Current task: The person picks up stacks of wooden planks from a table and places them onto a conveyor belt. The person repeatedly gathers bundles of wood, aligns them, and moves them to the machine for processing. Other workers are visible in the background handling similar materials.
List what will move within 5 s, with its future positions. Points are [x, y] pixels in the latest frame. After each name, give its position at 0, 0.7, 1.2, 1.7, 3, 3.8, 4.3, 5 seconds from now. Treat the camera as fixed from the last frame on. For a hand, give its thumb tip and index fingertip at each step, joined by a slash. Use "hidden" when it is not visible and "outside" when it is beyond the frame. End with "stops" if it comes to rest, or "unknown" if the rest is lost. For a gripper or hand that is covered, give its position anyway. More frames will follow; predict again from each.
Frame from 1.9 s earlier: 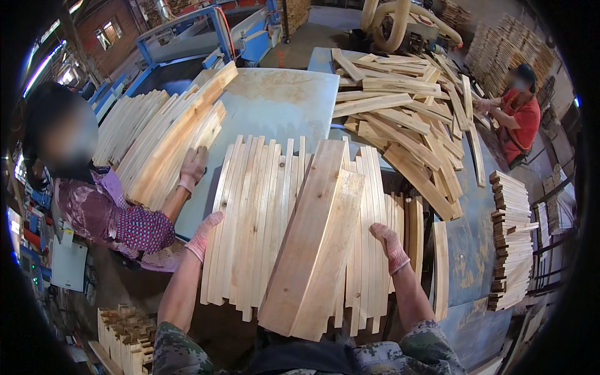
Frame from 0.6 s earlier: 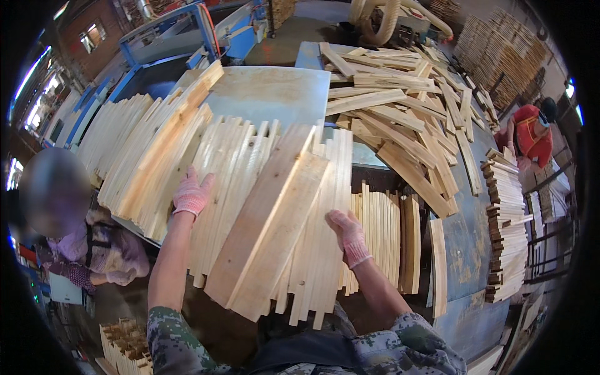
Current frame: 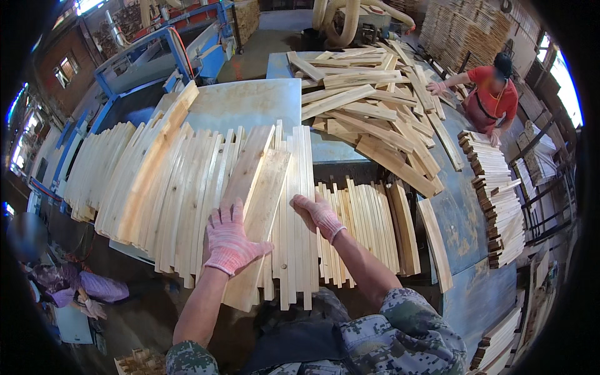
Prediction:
large bundle of pale wooden planks: [239, 206] [239, 211] [172, 209] stops
pair of wide wooden boards: [251, 211] [224, 212] [172, 212] stops
small bundle of narrow wooden slats: [298, 214] [296, 217] [293, 214] [298, 211] [249, 206] [191, 204] stops
few reddish wooden planks: hidden hidden hidden hidden hidden [91, 196] [95, 179] [67, 170]
left hand: [266, 246]/[234, 201] [221, 227]/[203, 200] [287, 249]/[266, 213] [313, 248]/[289, 217] [243, 225]/[231, 207] [93, 248]/[97, 249] [112, 205]/[121, 204] [89, 206]/[95, 196]
right hand: [296, 196]/[301, 197] [277, 215]/[316, 180] [301, 197]/[313, 194] [298, 214]/[305, 197] [248, 199]/[266, 182] [97, 282]/[101, 277] [90, 259]/[94, 250] [100, 182]/[105, 176]

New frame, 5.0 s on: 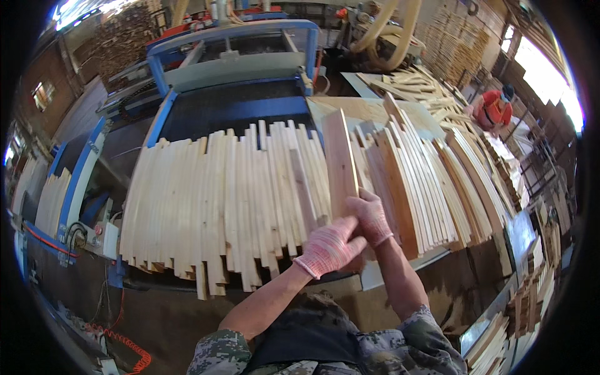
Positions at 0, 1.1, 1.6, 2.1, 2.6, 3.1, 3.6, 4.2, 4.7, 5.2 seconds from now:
few reddish wooden planks: [342, 183] [324, 192] [297, 103] [297, 103] [297, 103] [297, 103] hidden hidden hidden hidden
left hand: [363, 241]/[355, 224] [100, 239]/[91, 231] [220, 304]/[232, 301] [232, 305]/[245, 304] [250, 311]/[260, 310] [241, 261]/[259, 246] [315, 333]/[353, 331] [364, 327]/[393, 324] [452, 256]/[468, 250] [401, 211]/[384, 192]
right hand: [348, 201]/[345, 192] [332, 184]/[337, 183] [334, 190]/[341, 184] [331, 198]/[341, 185] [312, 226]/[323, 207] [307, 282]/[314, 261] [323, 290]/[329, 271] [422, 232]/[436, 208] [429, 193]/[426, 201] [432, 201]/[438, 181]

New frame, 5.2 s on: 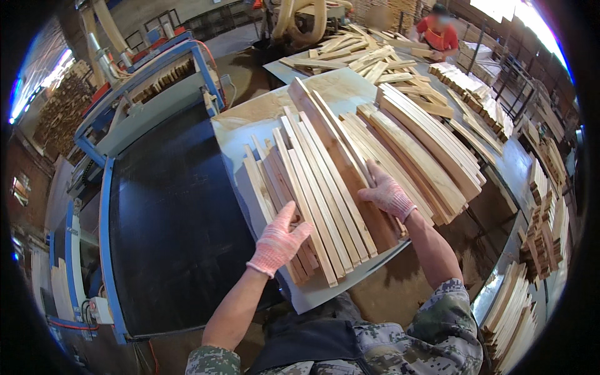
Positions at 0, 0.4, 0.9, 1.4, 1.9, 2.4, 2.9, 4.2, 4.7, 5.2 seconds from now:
few long wooden planks: [347, 159] [314, 174] [277, 207] [291, 203] [214, 211] [138, 282] [105, 290] [108, 278] stops
narrow bundle of pale wooden planks: [300, 206] [300, 206] [300, 206] [313, 204] [233, 215] [143, 285] [107, 287] [117, 276] stops
wide bundle of knotty wooden planks: [375, 173] [375, 173] [375, 173] [375, 173] [375, 173] [375, 173] [375, 173] [302, 202] [303, 207] [302, 215]
left hand: [309, 226]/[291, 205] [300, 204]/[265, 174] [291, 189]/[279, 180] [309, 208]/[281, 189] [244, 231]/[210, 199] [152, 291]/[137, 282] [128, 329]/[121, 322] [250, 242]/[244, 228] [226, 228]/[231, 218] [237, 240]/[217, 227]
right hand: [361, 192]/[369, 161] [358, 206]/[371, 148] [287, 249]/[299, 206] [325, 182]/[343, 186] [255, 212]/[267, 208] [153, 289]/[164, 280] [115, 290]/[126, 284] [381, 244]/[398, 225] [353, 195]/[351, 198] [315, 201]/[318, 201]

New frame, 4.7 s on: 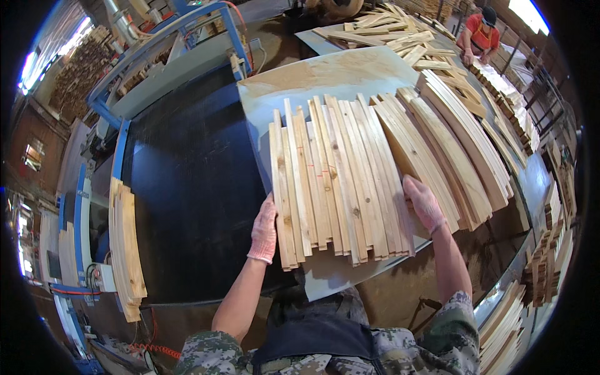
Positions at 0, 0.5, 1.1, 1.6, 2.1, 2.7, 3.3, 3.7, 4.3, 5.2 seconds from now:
wide bundle of knotty wooden planks: [337, 183] [330, 191] [210, 235] [191, 236] [191, 230] [190, 245] [192, 245] [193, 244] [201, 241] [188, 221]
short finger-jointed plank with a knot: hidden hidden [251, 238] [224, 249] [236, 238] [263, 231] [317, 200] [330, 191] stops
finger-jointed plank with dark grain streak: hidden hidden [236, 228] [223, 223] [224, 220] [232, 221] [232, 221] [232, 221] [255, 223] [271, 218]
left hand: [272, 203]/[275, 191] [282, 216]/[257, 199] [171, 248]/[153, 241] [155, 257]/[141, 251] [153, 256]/[140, 253] [159, 256]/[145, 252] [162, 256]/[147, 250] [160, 251]/[147, 250] [163, 249]/[148, 248] [250, 155]/[251, 160]
right hand: [405, 182]/[399, 184] [366, 182]/[366, 181] [231, 255]/[253, 222] [229, 261]/[242, 227] [240, 258]/[247, 234] [274, 255]/[261, 245] [326, 203]/[332, 183] [267, 227]/[273, 200] [266, 238]/[255, 229] [286, 258]/[273, 255]

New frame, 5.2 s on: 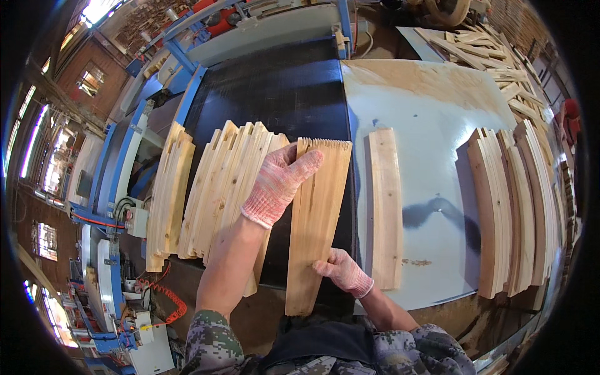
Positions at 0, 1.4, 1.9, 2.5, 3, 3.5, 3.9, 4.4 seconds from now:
wide bundle of knotty wooden planks: [230, 199] [230, 199] [230, 199] [230, 199] [230, 199] [230, 204] [215, 204] [220, 197]
finger-jointed plank with dark grain streak: [317, 223] [303, 250] [306, 251] [283, 227] [304, 210] [276, 206] [262, 200] [241, 194]
left hand: [317, 153]/[317, 155] [237, 223]/[363, 188] [244, 227]/[355, 210] [221, 171]/[322, 161] [260, 171]/[259, 159] [213, 223]/[200, 208] [197, 219]/[179, 204] [184, 214]/[173, 200]
right hand: [315, 266]/[304, 256] [309, 297]/[298, 289] [308, 295]/[299, 287] [299, 290]/[291, 278] [296, 238]/[305, 222] [261, 228]/[279, 209] [245, 205]/[263, 197] [245, 229]/[264, 205]

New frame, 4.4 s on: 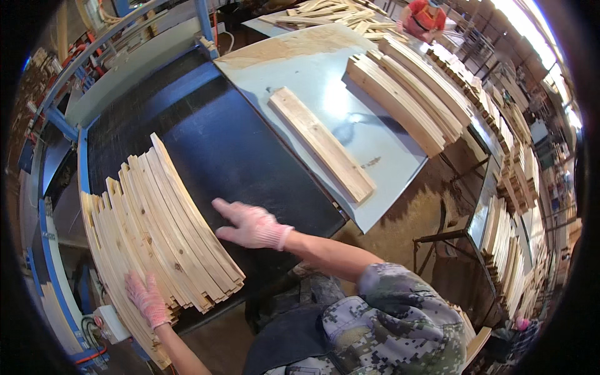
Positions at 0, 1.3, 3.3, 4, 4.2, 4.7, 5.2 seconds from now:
small bundle of narrow wooden slats: [431, 80] [431, 80] [431, 80] [418, 85] [416, 87] [418, 84] [402, 67]
short finger-jointed plank with a knot: [322, 143] [345, 219] [312, 119] [308, 59] stops
left hand: [148, 275]/[128, 270] [374, 228]/[366, 215] [309, 141]/[304, 136] [319, 58]/[310, 50] [407, 93]/[392, 85] [429, 89]/[404, 84] [421, 71]/[395, 50]
right hand: [224, 225]/[224, 195] [359, 268]/[369, 229] [393, 187]/[393, 157] [438, 95]/[443, 75] [436, 94]/[437, 74] [433, 95]/[431, 68] [419, 76]/[417, 47]

